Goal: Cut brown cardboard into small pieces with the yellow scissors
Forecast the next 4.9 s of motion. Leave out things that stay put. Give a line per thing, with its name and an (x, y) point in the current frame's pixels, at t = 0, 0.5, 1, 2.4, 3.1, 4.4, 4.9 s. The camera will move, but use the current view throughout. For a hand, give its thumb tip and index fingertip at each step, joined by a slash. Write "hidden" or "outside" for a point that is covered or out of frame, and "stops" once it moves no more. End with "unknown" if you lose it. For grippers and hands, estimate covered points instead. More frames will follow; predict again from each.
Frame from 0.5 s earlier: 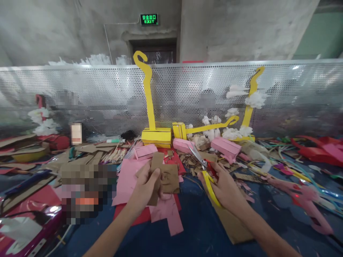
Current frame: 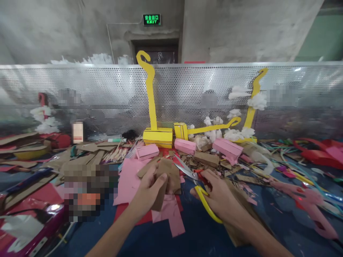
yellow and red scissors: (198, 182) (199, 183) (201, 187) (217, 186) stops
stack of brown cardboard strips: (161, 186) (139, 163) hidden (180, 194) (184, 197) (192, 206) (177, 190)
left hand: (169, 173)/(168, 166) (147, 164)/(147, 163) unknown
right hand: (195, 188)/(201, 185) (196, 187)/(201, 179) (201, 189)/(200, 178) (187, 192)/(191, 197) (191, 185)/(188, 189) (200, 206)/(192, 200) (197, 193)/(192, 179)

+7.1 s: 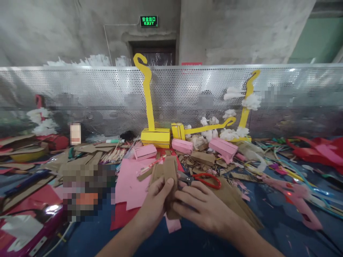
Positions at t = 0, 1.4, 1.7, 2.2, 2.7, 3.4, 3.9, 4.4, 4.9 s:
yellow and red scissors: (197, 180) (197, 180) (197, 180) (197, 180) (197, 180) (198, 183) (208, 164) (203, 177) (204, 182)
stack of brown cardboard strips: (171, 188) (186, 202) (186, 202) (186, 198) (186, 198) (168, 177) (167, 174) (168, 179) (168, 181)
left hand: (175, 179)/(180, 180) (187, 196)/(194, 194) (186, 194)/(194, 194) (190, 194)/(194, 198) (189, 194)/(191, 194) (172, 174)/(169, 186) (168, 173)/(165, 181) (169, 178)/(170, 184) (169, 180)/(168, 187)
right hand: (184, 208)/(174, 207) (189, 176)/(187, 188) (188, 176)/(185, 185) (190, 176)/(186, 181) (191, 178)/(188, 184) (202, 193)/(198, 179) (203, 170)/(209, 160) (199, 185)/(201, 171) (198, 190)/(206, 186)

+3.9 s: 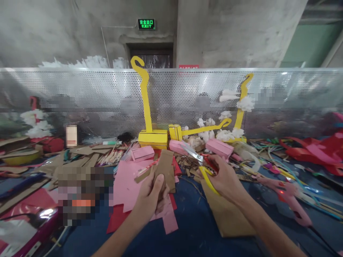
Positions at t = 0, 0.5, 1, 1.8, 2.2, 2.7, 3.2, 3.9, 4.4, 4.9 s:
yellow and red scissors: (203, 164) (198, 177) (199, 181) (194, 186) (191, 187) (191, 188) (195, 180) (194, 181) (195, 184) (195, 184)
stack of brown cardboard strips: (163, 175) (165, 180) (165, 181) (162, 179) (163, 180) (163, 181) (160, 177) (160, 180) (163, 183) (163, 184)
left hand: (164, 174)/(162, 182) (165, 179)/(166, 184) (165, 180)/(164, 188) (164, 180)/(163, 185) (166, 183)/(161, 191) (162, 182)/(165, 188) (160, 177)/(165, 170) (162, 185)/(171, 173) (161, 188)/(162, 185) (159, 188)/(162, 185)
right hand: (200, 170)/(205, 160) (195, 185)/(197, 172) (194, 190)/(201, 186) (189, 193)/(197, 193) (184, 191)/(195, 195) (183, 193)/(199, 199) (189, 183)/(198, 182) (193, 193)/(198, 176) stops

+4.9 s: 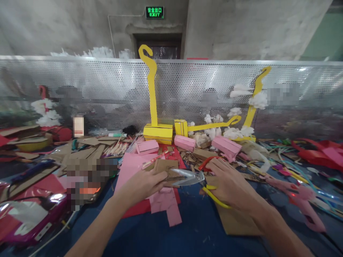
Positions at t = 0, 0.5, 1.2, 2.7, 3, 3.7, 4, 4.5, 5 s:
yellow and red scissors: (204, 181) (203, 180) (204, 181) (206, 176) (199, 182) (195, 181) (194, 180) (199, 178) (202, 174)
stack of brown cardboard strips: (168, 178) (168, 178) (169, 178) (171, 179) (178, 184) (173, 172) (176, 178) (180, 175) (173, 171)
left hand: (164, 182)/(167, 179) (164, 182)/(165, 179) (165, 183)/(170, 180) (168, 182)/(176, 176) (177, 191)/(178, 189) (178, 173)/(178, 169) (181, 181)/(181, 177) (180, 176)/(185, 179) (174, 171)/(176, 167)
right hand: (201, 190)/(205, 172) (202, 189)/(205, 172) (202, 187)/(205, 178) (198, 177)/(210, 180) (189, 187)/(194, 188) (184, 189)/(192, 191) (183, 189)/(189, 189) (187, 184)/(195, 189) (192, 178)/(197, 185)

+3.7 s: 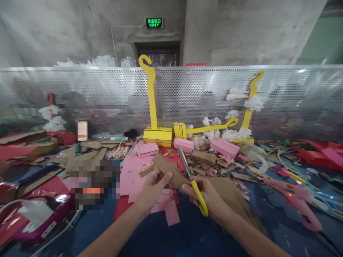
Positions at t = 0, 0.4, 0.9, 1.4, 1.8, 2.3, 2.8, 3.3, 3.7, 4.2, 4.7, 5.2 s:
yellow and red scissors: (192, 181) (191, 180) (195, 177) (198, 174) (200, 174) (195, 182) (190, 184) (206, 171) (203, 171) (206, 172) (207, 170) (209, 169)
stack of brown cardboard strips: (170, 172) (174, 178) (177, 175) (171, 171) (170, 170) (180, 177) (180, 176) (185, 185) (184, 188) (185, 188) (185, 183) (178, 172)
left hand: (174, 173)/(175, 170) (178, 180)/(178, 177) (177, 176)/(183, 180) (171, 171)/(174, 168) (174, 173)/(175, 168) (180, 182)/(178, 172) (179, 184)/(181, 175) (186, 195)/(187, 184) (185, 190)/(188, 186) (185, 190)/(188, 183) (183, 188)/(186, 186) (170, 173)/(167, 171)
right hand: (181, 189)/(189, 191) (180, 189)/(186, 189) (184, 183)/(192, 189) (188, 177)/(194, 185) (188, 179)/(195, 187) (182, 187)/(189, 188) (178, 192)/(185, 190) (194, 172)/(198, 177) (192, 175)/(194, 181) (193, 176)/(198, 184) (194, 173)/(202, 181) (195, 172)/(202, 177)

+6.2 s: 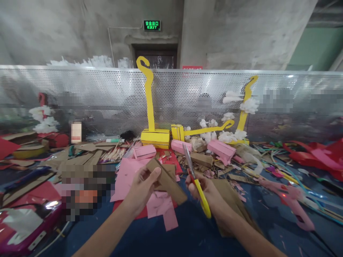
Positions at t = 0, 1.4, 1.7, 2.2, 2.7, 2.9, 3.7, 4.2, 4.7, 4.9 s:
yellow and red scissors: (196, 180) (179, 193) (179, 193) (183, 186) (182, 187) (179, 191) (181, 193) (194, 181) (188, 185) (183, 190)
stack of brown cardboard strips: (167, 181) (166, 189) (166, 189) (166, 179) (162, 192) (166, 188) (166, 179) (155, 182) (152, 158) (152, 159)
brown cardboard strip: hidden hidden hidden (177, 185) (173, 180) (171, 185) (162, 209) stops
left hand: (161, 168)/(162, 168) (163, 179)/(165, 172) (162, 178)/(163, 173) (157, 165)/(162, 164) (163, 168)/(165, 165) (162, 170)/(163, 171) (167, 175)/(167, 170) (157, 170)/(160, 160) (157, 164)/(158, 167) (161, 167)/(160, 163)
right hand: (184, 192)/(188, 185) (183, 204)/(186, 202) (182, 203)/(187, 203) (179, 196)/(178, 192) (179, 197)/(177, 191) (176, 203)/(175, 195) (181, 221)/(178, 181) (187, 187)/(187, 172) (186, 200)/(189, 187) (185, 206)/(187, 191)

